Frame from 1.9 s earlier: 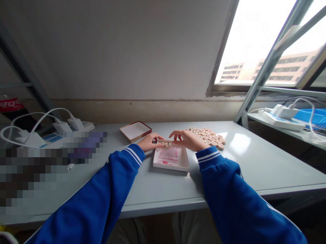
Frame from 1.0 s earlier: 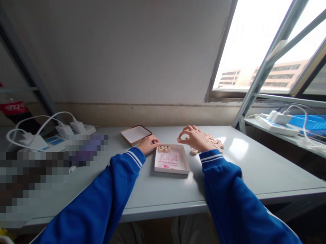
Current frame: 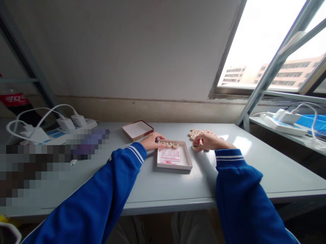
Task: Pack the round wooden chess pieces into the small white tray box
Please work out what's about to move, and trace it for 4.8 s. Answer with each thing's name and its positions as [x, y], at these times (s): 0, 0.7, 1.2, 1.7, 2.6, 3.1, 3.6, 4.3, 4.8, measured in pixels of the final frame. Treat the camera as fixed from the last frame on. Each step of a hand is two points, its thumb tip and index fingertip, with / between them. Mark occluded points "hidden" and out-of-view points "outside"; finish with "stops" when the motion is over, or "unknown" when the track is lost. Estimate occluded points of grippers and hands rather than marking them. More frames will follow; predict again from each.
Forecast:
round wooden chess piece: hidden hidden hidden hidden hidden [193, 139] [177, 145] [169, 149] [169, 149]
left hand: [166, 146]/[165, 141] [166, 146]/[165, 141] [163, 140]/[162, 139] [162, 139]/[162, 141] [166, 149]/[166, 141] stops

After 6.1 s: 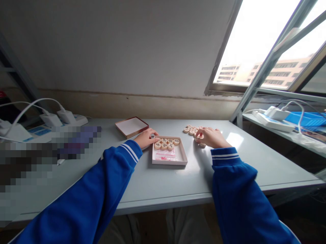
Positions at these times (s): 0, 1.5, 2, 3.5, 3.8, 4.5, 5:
round wooden chess piece: [198, 139] [178, 146] [176, 144] stops
round wooden chess piece: hidden hidden [203, 144] [157, 151] stops
round wooden chess piece: hidden hidden hidden [199, 140] [166, 150] stops
left hand: [160, 139]/[158, 138] [160, 140]/[158, 138] [157, 137]/[156, 138] [163, 147]/[161, 137] stops
right hand: [197, 139]/[197, 138] [178, 143]/[180, 146] [203, 144]/[203, 144] [198, 139]/[199, 139] [168, 151]/[166, 148] [190, 132]/[191, 132] [198, 138]/[196, 136]

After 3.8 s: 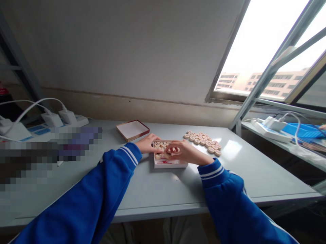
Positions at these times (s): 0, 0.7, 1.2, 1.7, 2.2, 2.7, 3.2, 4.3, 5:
round wooden chess piece: hidden hidden [199, 144] [172, 155] stops
round wooden chess piece: hidden hidden hidden hidden hidden [192, 141] [190, 144] [179, 156] [179, 155]
left hand: [163, 152]/[161, 142] [165, 154]/[162, 142] [164, 153]/[161, 141] [164, 153]/[161, 141] [164, 153]/[161, 142] [164, 151]/[161, 141] [164, 153]/[161, 141] [165, 153]/[162, 141] [160, 141]/[159, 141]
right hand: [169, 157]/[167, 153] [190, 138]/[192, 138] [198, 144]/[196, 142] [174, 156]/[174, 152] [174, 155]/[174, 157] [193, 140]/[193, 139] [190, 143]/[192, 142] [178, 158]/[182, 157] [188, 139]/[186, 137]

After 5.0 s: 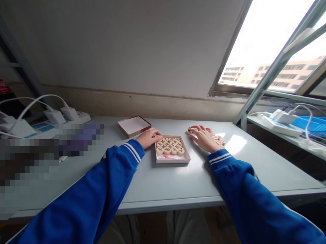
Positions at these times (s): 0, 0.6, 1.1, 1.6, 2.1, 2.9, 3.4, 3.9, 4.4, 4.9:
round wooden chess piece: [188, 132] [165, 154] [161, 156] [159, 153] stops
round wooden chess piece: hidden hidden hidden hidden [191, 134] [167, 156] [169, 155] [166, 152] stops
round wooden chess piece: hidden hidden hidden hidden hidden hidden hidden hidden [193, 138] [173, 153]
left hand: [162, 137]/[161, 136] [161, 138]/[160, 137] [161, 138]/[161, 137] [161, 138]/[161, 137] [159, 136]/[159, 137] [159, 136]/[158, 137] [159, 136]/[159, 137] [159, 136]/[159, 137] [157, 134]/[156, 135] [156, 134]/[155, 135]
right hand: [191, 135]/[189, 132] [168, 156]/[165, 150] [167, 157]/[163, 155] [186, 132]/[184, 129] [191, 134]/[191, 134] [174, 156]/[168, 153] [174, 156]/[173, 152] [183, 136]/[181, 134] [192, 136]/[194, 136] [176, 155]/[171, 150]

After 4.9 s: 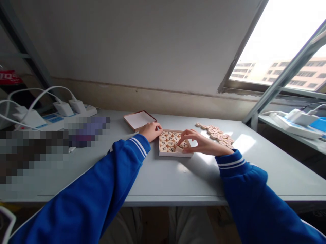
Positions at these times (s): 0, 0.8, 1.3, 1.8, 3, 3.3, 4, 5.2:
round wooden chess piece: hidden hidden hidden hidden [184, 143] [184, 146] [192, 156] [192, 156]
left hand: [162, 130]/[161, 131] [162, 130]/[161, 130] [163, 130]/[161, 130] [162, 130]/[161, 130] [160, 128]/[159, 129] [160, 128]/[159, 129] [160, 128]/[160, 129] [173, 134]/[167, 134]
right hand: [183, 152]/[178, 146] [186, 139]/[184, 140] unknown

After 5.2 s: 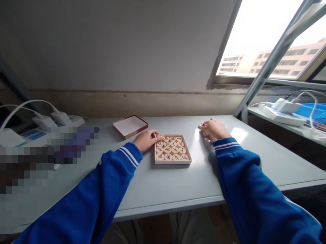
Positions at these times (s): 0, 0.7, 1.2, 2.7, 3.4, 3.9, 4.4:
round wooden chess piece: hidden [199, 131] [160, 137] stops
round wooden chess piece: hidden hidden hidden hidden [181, 129] [173, 138] [173, 137]
left hand: [164, 137]/[159, 137] [164, 137]/[159, 138] [159, 133]/[160, 137] stops

